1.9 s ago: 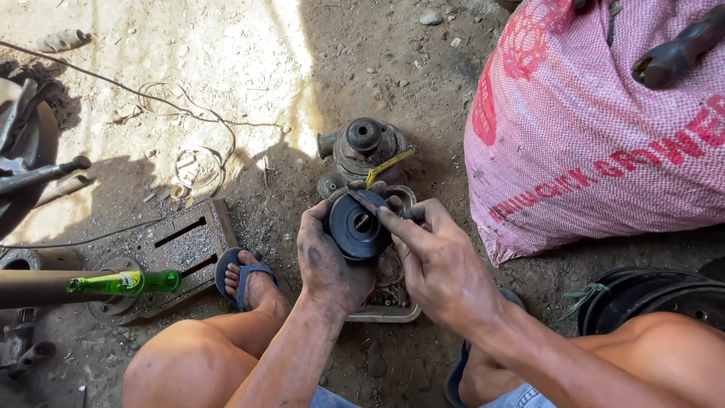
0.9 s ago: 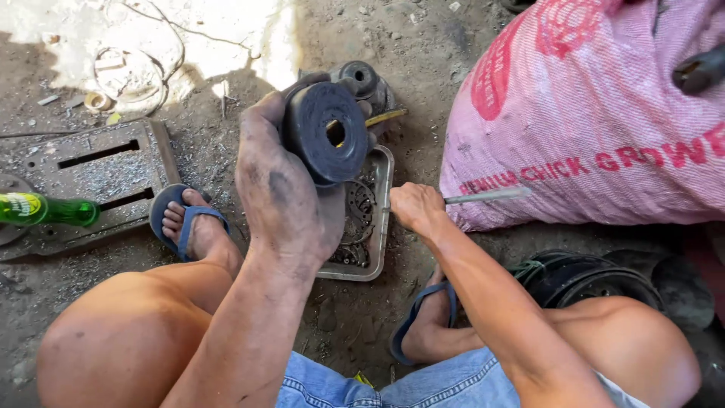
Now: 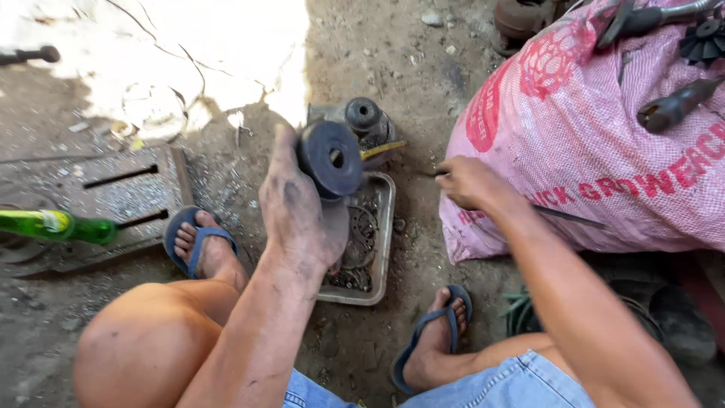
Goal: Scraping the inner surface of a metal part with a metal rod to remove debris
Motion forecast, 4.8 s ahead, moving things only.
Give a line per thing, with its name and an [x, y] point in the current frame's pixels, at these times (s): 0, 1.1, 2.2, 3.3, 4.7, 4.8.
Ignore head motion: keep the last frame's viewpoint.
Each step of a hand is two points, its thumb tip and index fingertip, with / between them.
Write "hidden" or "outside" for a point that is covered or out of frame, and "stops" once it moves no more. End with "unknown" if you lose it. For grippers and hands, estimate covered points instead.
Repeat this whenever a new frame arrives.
round black metal pulley: [333, 159] [383, 193] [361, 180] [376, 189] stops
long flat metal scraper rod: [515, 204] hidden [503, 225] [517, 271] [511, 269] [510, 270]
left hand: [336, 168]/[316, 141] [354, 167]/[393, 146] [322, 160]/[362, 148] [353, 151]/[399, 150] [348, 163]/[387, 143] [351, 163]/[391, 145]
right hand: [438, 180]/[434, 181] [420, 223]/[402, 185] [451, 198]/[430, 171] [434, 250]/[404, 213] [427, 244]/[395, 207] [425, 241]/[395, 206]

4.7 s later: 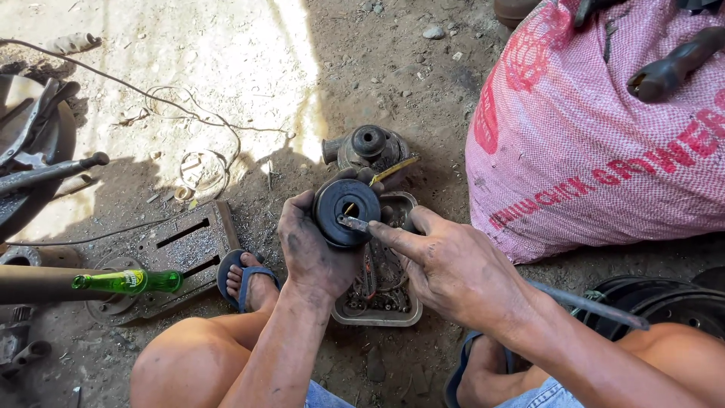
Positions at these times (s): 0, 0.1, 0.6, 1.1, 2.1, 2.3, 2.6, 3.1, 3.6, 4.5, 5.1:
round black metal pulley: [348, 212] [350, 212] [343, 209] [341, 209] [348, 214] [351, 218] [353, 218] [344, 213] [350, 219] [352, 223] [361, 225]
long flat metal scraper rod: [495, 273] [494, 274] [440, 258] [433, 268] [432, 263] [432, 262] [438, 267] [451, 235] [443, 257] [451, 267] [456, 231]
left hand: [321, 195]/[356, 169] [323, 194]/[358, 171] [310, 197]/[340, 169] [309, 197]/[334, 168] [316, 202]/[347, 181] [320, 203]/[348, 177] [319, 202]/[347, 187] [312, 194]/[334, 195] [311, 201]/[357, 187] [320, 198]/[353, 190] [322, 204]/[352, 203]
right hand: [407, 258]/[370, 227] [404, 255]/[369, 227] [377, 250]/[358, 220] [378, 247]/[361, 216] [374, 249]/[353, 219] [376, 241]/[359, 208] [379, 249]/[356, 216] [397, 213]/[382, 203] [383, 237]/[365, 233] [385, 243]/[366, 230] [406, 207]/[392, 197]

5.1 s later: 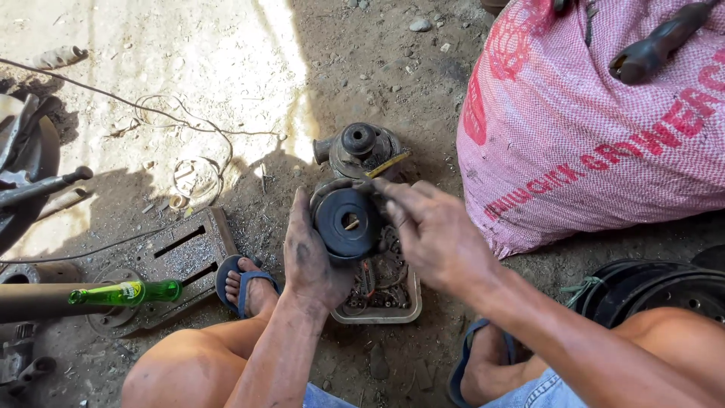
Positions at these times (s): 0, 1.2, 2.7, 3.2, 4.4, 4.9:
round black metal pulley: [348, 223] [340, 222] [333, 221] [266, 205] [221, 215] [229, 212]
long flat metal scraper rod: [442, 224] [429, 247] [471, 259] [534, 228] [488, 247] [474, 254]
left hand: [307, 204]/[337, 201] [308, 197]/[337, 189] [288, 196]/[345, 183] [200, 194]/[249, 162] [145, 206]/[194, 176] [161, 201]/[206, 177]
right hand: [390, 203]/[376, 193] [370, 241]/[351, 211] [396, 239]/[375, 213] [458, 209]/[454, 209] [431, 226]/[430, 236] [423, 248]/[421, 251]

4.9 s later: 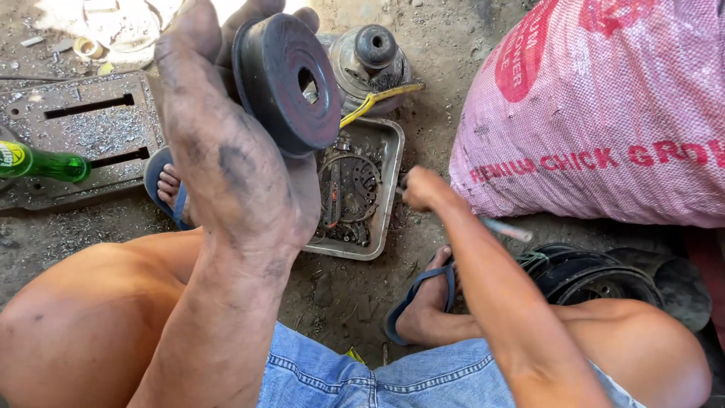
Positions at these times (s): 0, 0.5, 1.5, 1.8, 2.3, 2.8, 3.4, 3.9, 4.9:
round black metal pulley: [292, 84] [372, 145] [406, 155] [420, 176] [419, 188] [430, 176] [402, 180] [396, 182] [394, 183]
long flat metal scraper rod: [467, 214] [594, 182] [608, 212] [564, 199] [595, 257] [603, 244] [583, 261] [563, 255] [522, 282]
left hand: [183, 17]/[268, 6] [332, 106]/[378, 103] [371, 129]/[434, 147] [398, 135]/[426, 156] [413, 150]/[424, 170] [432, 169]/[437, 148] [377, 137]/[421, 163] [373, 139]/[420, 164] [363, 151]/[392, 164]
right hand: [415, 196]/[412, 198] [517, 141]/[502, 123] [503, 196]/[488, 166] [506, 215]/[481, 177] [475, 222]/[472, 211] [485, 215]/[474, 197] [471, 239]/[445, 201] [478, 249]/[445, 192] [453, 238]/[425, 195]

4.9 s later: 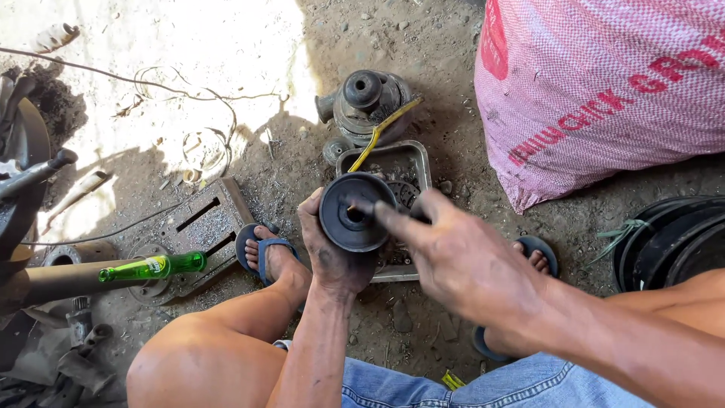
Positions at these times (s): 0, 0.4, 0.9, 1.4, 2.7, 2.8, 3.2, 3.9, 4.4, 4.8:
round black metal pulley: [357, 212] [352, 211] [354, 213] [351, 212] [360, 221] [364, 226] [365, 222] [357, 207] [364, 209] [364, 212]
long flat metal scraper rod: [498, 270] [500, 280] [491, 274] [529, 264] [527, 223] [518, 218] [519, 231] [528, 229] [543, 229] [519, 236]
left hand: [321, 196]/[347, 198] [318, 196]/[342, 197] [317, 201]/[335, 205] [314, 196]/[330, 207] [338, 188]/[374, 215] [341, 188]/[376, 217] [343, 187]/[371, 208] [322, 179]/[366, 192] [370, 213]/[352, 176] [334, 190]/[344, 179]
right hand: [413, 245]/[374, 216] [409, 265]/[361, 227] [405, 251]/[366, 223] [419, 257]/[367, 238] [424, 243]/[370, 226] [425, 236]/[374, 220] [423, 239]/[377, 221] [431, 219]/[392, 193] [429, 224]/[397, 194] [416, 242]/[377, 208]

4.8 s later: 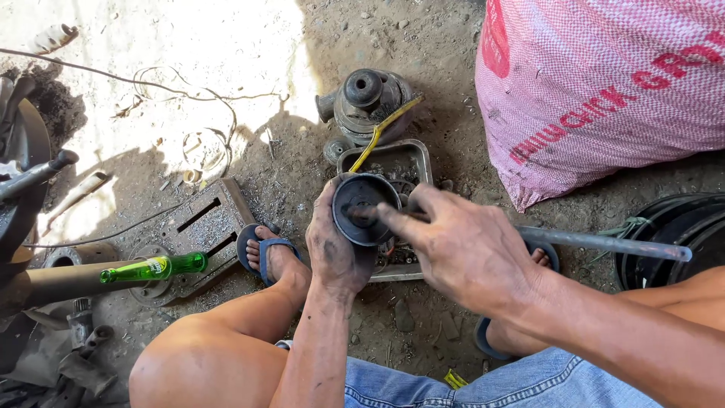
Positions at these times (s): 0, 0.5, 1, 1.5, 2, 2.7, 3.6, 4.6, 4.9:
round black metal pulley: [365, 210] [359, 210] [355, 212] [354, 213] [351, 212] [348, 213] [351, 217] [353, 210] [357, 213]
long flat metal scraper rod: [521, 232] [497, 259] [496, 266] [497, 263] [497, 268] [488, 266] [491, 270] [527, 233] [512, 252]
left hand: [335, 188]/[345, 177] [328, 201]/[332, 183] [331, 206]/[332, 194] [336, 208]/[330, 197] [365, 213]/[326, 196] [353, 210]/[323, 193] [325, 205]/[326, 193] [324, 194]/[371, 182] [329, 194]/[354, 189]
right hand: [418, 239]/[378, 205] [411, 244]/[376, 215] [411, 243]/[374, 214] [413, 245]/[374, 220] [411, 240]/[374, 216] [405, 249]/[365, 220] [406, 254]/[366, 228] [420, 227]/[390, 203] [417, 242]/[382, 220]

